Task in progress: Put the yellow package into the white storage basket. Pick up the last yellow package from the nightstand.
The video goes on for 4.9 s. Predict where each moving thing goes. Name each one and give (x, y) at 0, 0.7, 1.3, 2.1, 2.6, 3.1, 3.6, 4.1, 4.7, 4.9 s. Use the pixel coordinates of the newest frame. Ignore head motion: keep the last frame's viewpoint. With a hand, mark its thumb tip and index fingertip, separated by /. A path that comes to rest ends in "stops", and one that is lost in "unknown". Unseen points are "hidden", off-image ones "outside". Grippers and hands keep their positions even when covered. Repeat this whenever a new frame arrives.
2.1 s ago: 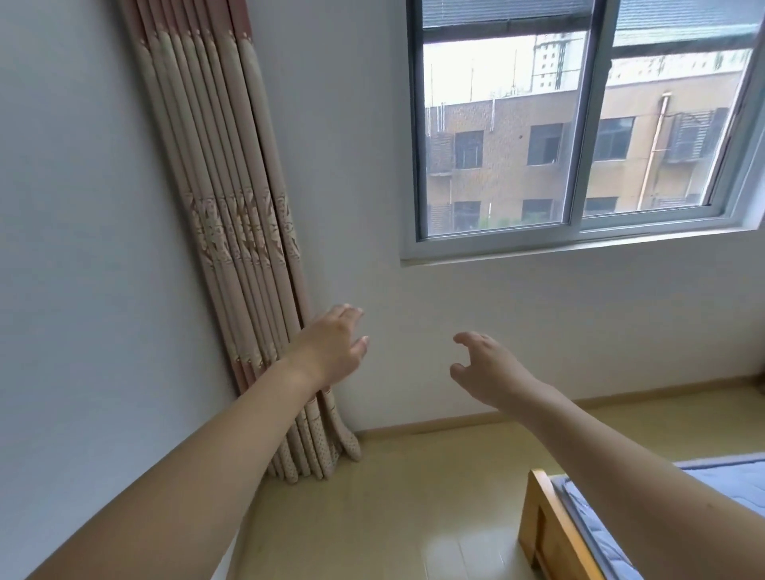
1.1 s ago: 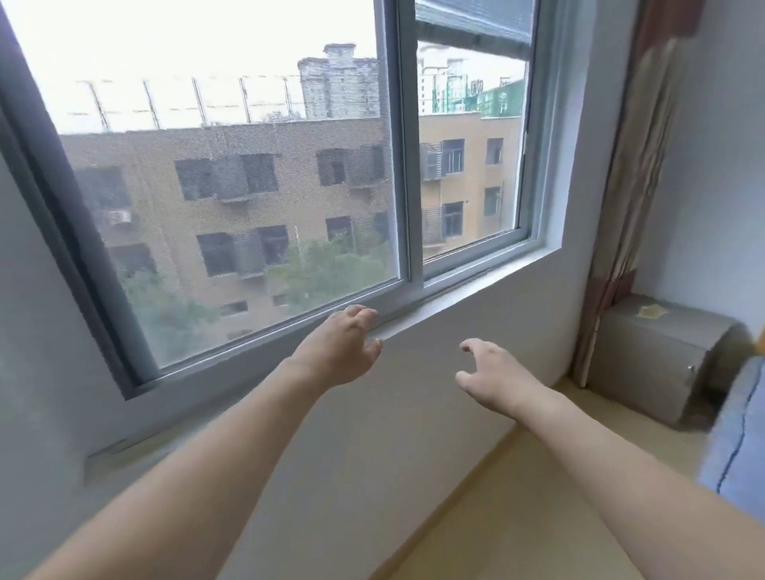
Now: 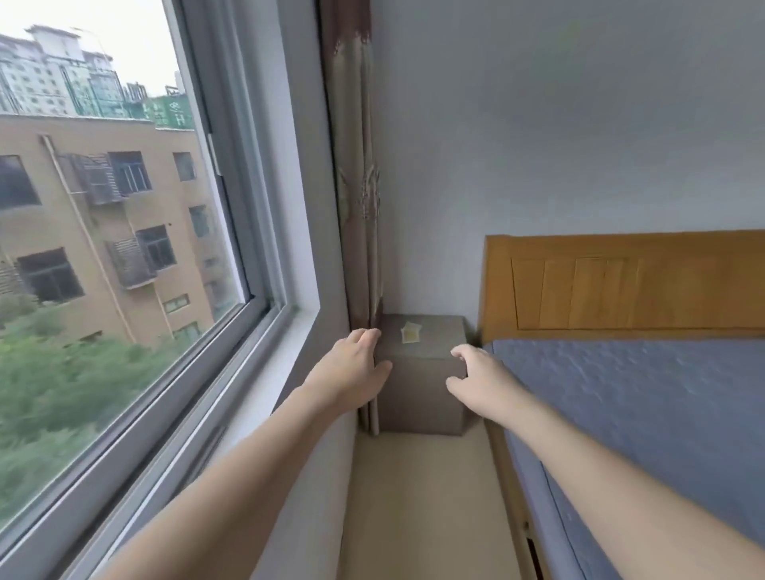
yellow package with white border: (410, 336) (410, 336) (410, 336) (410, 335) (406, 342) (405, 345) (406, 331) (441, 239) (538, 232) (598, 259)
yellow package with white border: (414, 326) (414, 326) (414, 326) (409, 324) (410, 336) (411, 333) (421, 304) (474, 232) (577, 236) (630, 277)
left hand: (386, 359)/(378, 331) (395, 274)/(387, 272) (399, 257)/(393, 260) (412, 319)/(404, 330) (409, 328)/(403, 337) (403, 337)/(399, 334) (405, 320)/(406, 323) (437, 236)/(434, 233) (532, 221)/(536, 224) (586, 242)/(588, 248)
right hand: (450, 375)/(451, 349) (438, 278)/(439, 270) (431, 251)/(432, 248) (414, 314)/(415, 315) (408, 328)/(417, 326) (420, 325)/(418, 324) (427, 296)/(425, 296) (482, 228)/(480, 229) (576, 228)/(570, 231) (626, 260)/(618, 264)

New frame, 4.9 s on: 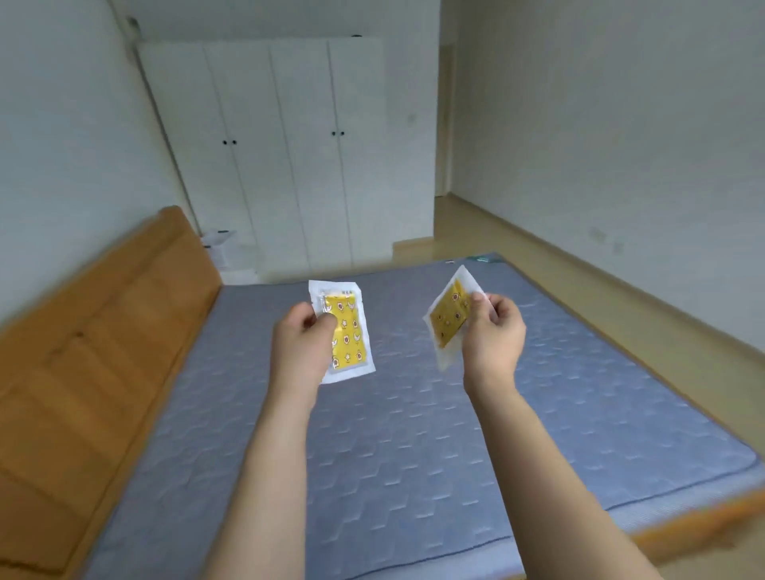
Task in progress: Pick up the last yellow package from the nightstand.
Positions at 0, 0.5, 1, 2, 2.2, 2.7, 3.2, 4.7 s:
yellow package with white border: (343, 331) (734, 342) outside outside outside outside (753, 168) (535, 149)
yellow package with white border: (452, 313) outside outside outside outside outside outside (554, 140)
left hand: (327, 323)/(326, 329) (762, 321)/(761, 323) outside outside outside outside outside (539, 141)/(539, 141)
right hand: (482, 295)/(472, 308) outside outside outside outside outside outside (552, 135)/(551, 133)

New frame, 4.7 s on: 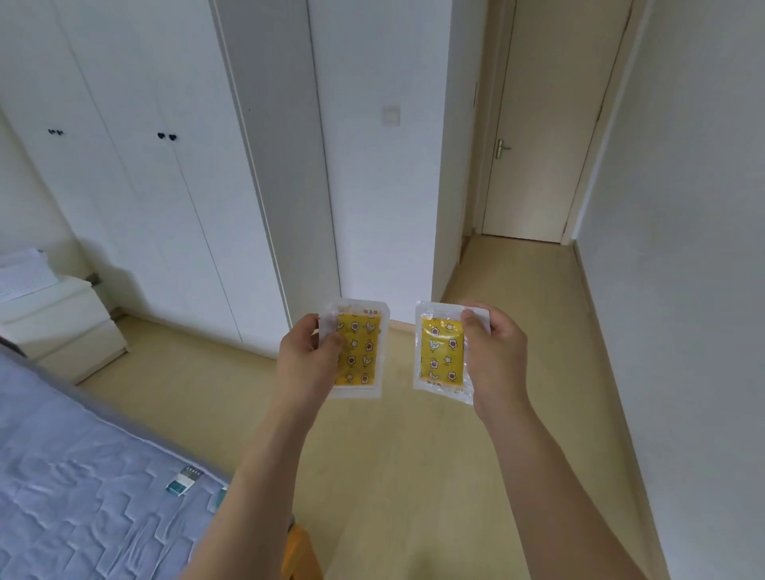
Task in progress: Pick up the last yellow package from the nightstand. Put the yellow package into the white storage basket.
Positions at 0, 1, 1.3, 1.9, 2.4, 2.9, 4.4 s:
yellow package with white border: (356, 348) (198, 183) (139, 190) (61, 180) (2, 169) outside outside
yellow package with white border: (445, 352) (234, 182) (177, 187) (96, 176) (38, 168) outside (15, 277)
left hand: (333, 332)/(344, 332) (184, 177)/(190, 174) (125, 184)/(129, 181) (48, 175)/(50, 171) outside outside outside
right hand: (470, 314)/(457, 305) (242, 166)/(235, 162) (181, 172)/(173, 170) (101, 164)/(93, 162) (40, 157)/(33, 155) outside (19, 271)/(16, 274)

